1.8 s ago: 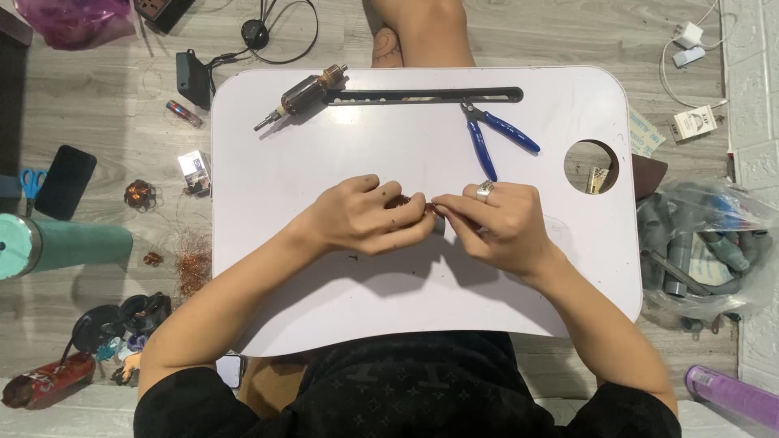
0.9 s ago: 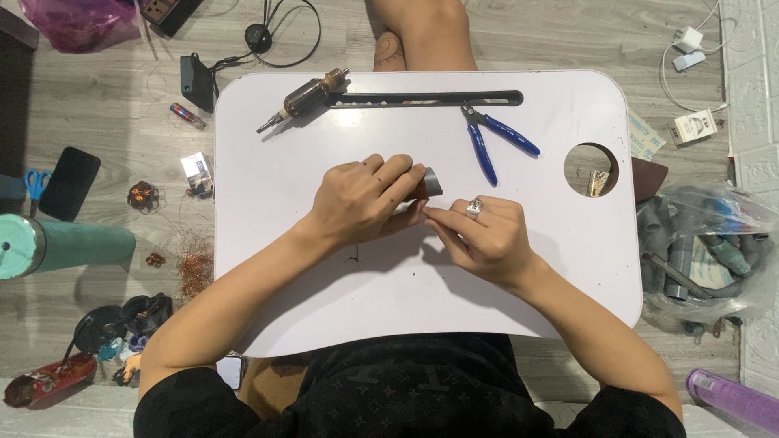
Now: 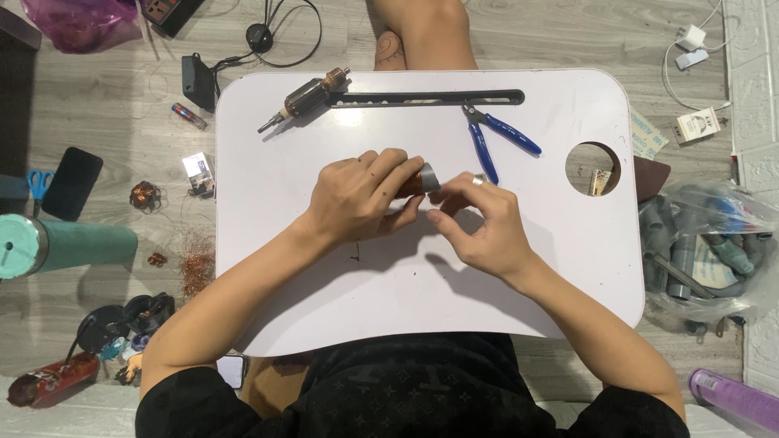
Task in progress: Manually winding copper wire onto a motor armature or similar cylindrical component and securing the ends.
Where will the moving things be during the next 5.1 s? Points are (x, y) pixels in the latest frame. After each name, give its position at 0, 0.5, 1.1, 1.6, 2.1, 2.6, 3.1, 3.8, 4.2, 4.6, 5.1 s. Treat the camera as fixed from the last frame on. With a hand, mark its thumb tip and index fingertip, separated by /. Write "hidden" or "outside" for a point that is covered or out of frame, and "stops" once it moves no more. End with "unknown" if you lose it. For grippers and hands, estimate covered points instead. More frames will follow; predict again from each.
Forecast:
gray pipe wound with copper wire: (399, 190) (407, 204) (407, 206) (398, 190) (398, 186) (393, 178) (392, 184) (389, 190) (403, 228) (399, 206) (398, 213)
left hand: (417, 190)/(418, 161) (423, 209)/(422, 193) (418, 219)/(405, 209) (410, 185)/(404, 171) (415, 186)/(406, 163) (406, 180)/(402, 156) (394, 178)/(412, 159) (402, 165)/(415, 165) (426, 239)/(421, 209) (423, 219)/(417, 186) (427, 228)/(420, 198)
right hand: (427, 210)/(431, 197) (429, 219)/(429, 185) (420, 229)/(424, 198) (437, 223)/(441, 185) (437, 233)/(427, 238) (435, 235)/(440, 259) (440, 215)/(439, 243) (440, 212)/(440, 240) (436, 204)/(448, 210) (439, 209)/(441, 215) (430, 225)/(422, 232)

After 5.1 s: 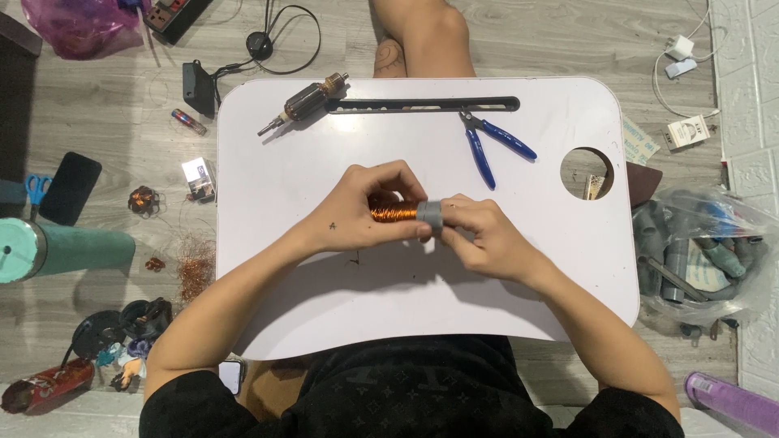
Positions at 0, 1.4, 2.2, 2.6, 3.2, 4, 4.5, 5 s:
gray pipe wound with copper wire: (398, 214) (396, 207) (398, 205) (398, 205) (408, 227) stops
left hand: (427, 229)/(419, 200) (423, 213)/(425, 188) (413, 190)/(422, 181) (412, 190)/(421, 182) (428, 242)/(433, 217) stops
right hand: (429, 227)/(421, 234) (439, 211)/(451, 210) (453, 202)/(454, 195) (445, 208)/(448, 190) (445, 209)/(446, 207) (451, 211)/(447, 223) (448, 215)/(445, 231) (449, 216)/(439, 231)

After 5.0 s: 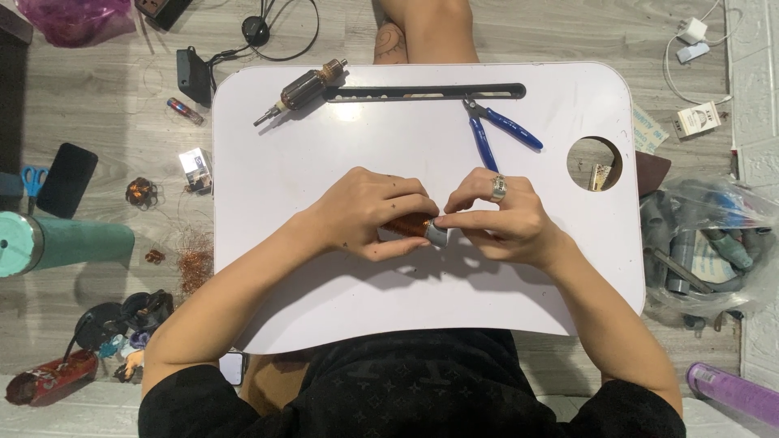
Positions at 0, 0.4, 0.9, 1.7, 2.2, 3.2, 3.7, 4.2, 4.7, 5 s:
gray pipe wound with copper wire: (408, 223) (408, 221) (407, 219) (406, 214) (408, 210) (411, 197) (410, 206) stops
left hand: (427, 238)/(432, 214) (429, 236)/(431, 211) (430, 233)/(430, 207) (428, 226)/(426, 201) (427, 219)/(422, 196) (440, 207)/(431, 180) (439, 214)/(434, 201) (440, 214)/(435, 198) (442, 211)/(434, 194) (440, 208)/(435, 186)
right hand: (450, 210)/(440, 226) (460, 205)/(439, 223) (455, 207)/(447, 222) (447, 211)/(441, 212) (434, 211)/(433, 211) (439, 193)/(438, 204) (440, 227)/(434, 227) (433, 216)/(433, 221) (437, 215)/(432, 220) (437, 210)/(433, 215)

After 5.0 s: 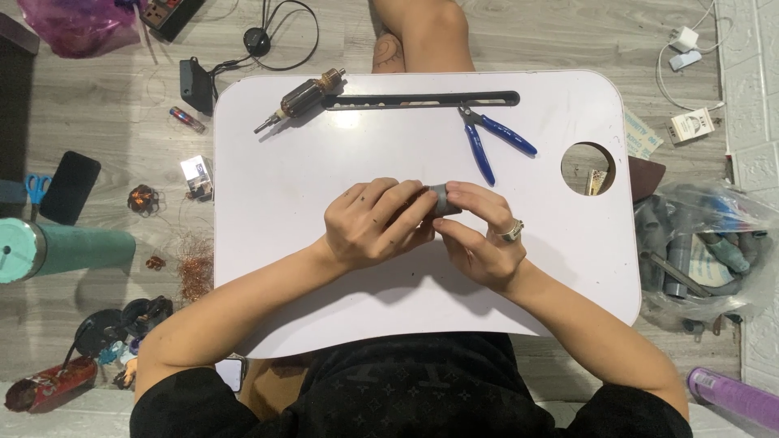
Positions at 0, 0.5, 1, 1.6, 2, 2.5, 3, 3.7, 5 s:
gray pipe wound with copper wire: (414, 208) (414, 206) (413, 206) (407, 223) (409, 235) (410, 218) (414, 211) stops
left hand: (437, 212)/(433, 190) (441, 211)/(428, 172) (436, 212)/(429, 185) (430, 235)/(426, 209) (430, 251)/(426, 225) (432, 224)/(427, 204) (435, 219)/(426, 202) (437, 218)/(435, 195) (437, 212)/(427, 201)
right hand: (435, 214)/(430, 218) (434, 203)/(429, 208) (433, 209)/(431, 208) (450, 213)/(445, 205) (452, 219)/(446, 219) (462, 193)/(461, 181) (432, 214)/(438, 201) (440, 220)/(432, 226) (461, 195)/(463, 198)

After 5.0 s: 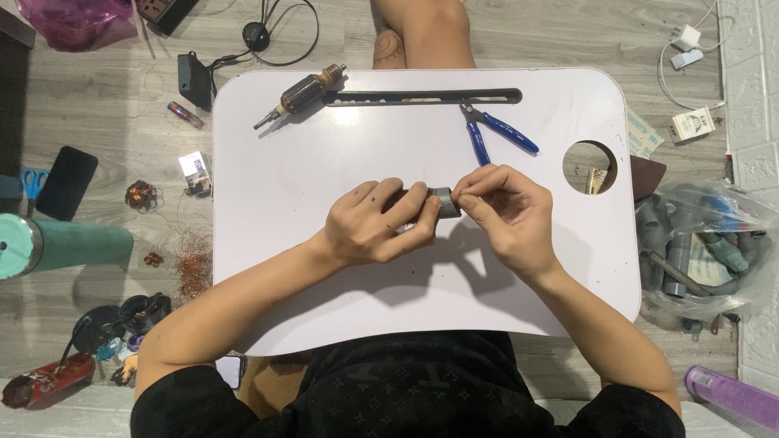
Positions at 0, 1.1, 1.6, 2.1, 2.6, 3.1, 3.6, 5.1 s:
gray pipe wound with copper wire: (413, 207) (406, 191) (406, 175) (409, 173) (404, 162) (413, 163) (424, 158) (410, 153)
left hand: (438, 213)/(428, 201) (434, 198)/(407, 149) (411, 156)/(397, 124) (414, 165)/(396, 112) (405, 163)/(378, 107) (420, 177)/(382, 108) (353, 139)/(371, 91) (483, 149)/(456, 168)
right hand: (462, 196)/(464, 199) (429, 227)/(459, 134) (411, 245)/(431, 156) (416, 233)/(439, 155) (427, 212)/(457, 149) (433, 205)/(466, 147) (454, 189)/(488, 129) (493, 211)/(525, 163)

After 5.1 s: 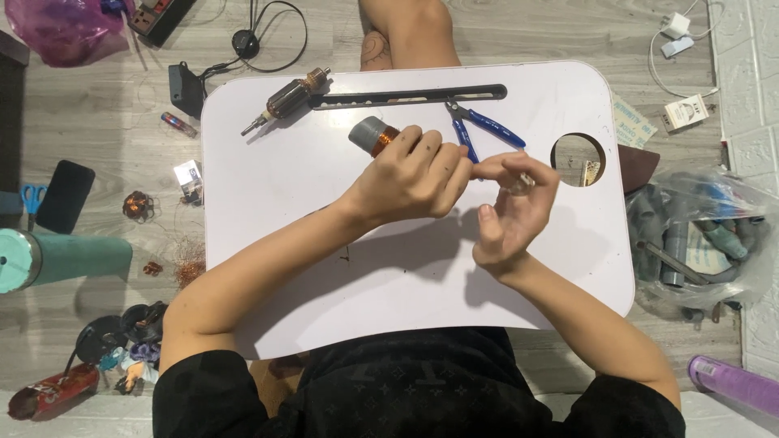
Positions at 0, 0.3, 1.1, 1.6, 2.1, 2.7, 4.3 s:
gray pipe wound with copper wire: (392, 151) (377, 139) (437, 205) (450, 202) (457, 179) (458, 175) (438, 180)
left hand: (463, 143)/(438, 164) (445, 140)/(427, 161) (468, 240)/(470, 227) (484, 224)/(504, 227) (489, 236)/(515, 180) (486, 233)/(505, 143) (395, 200)/(420, 158)
right hand: (475, 205)/(506, 156) (522, 171)/(564, 142) (490, 171)/(414, 190) (475, 187)/(437, 183) (483, 165)/(448, 160) (486, 182)/(460, 152) (422, 192)/(443, 160)

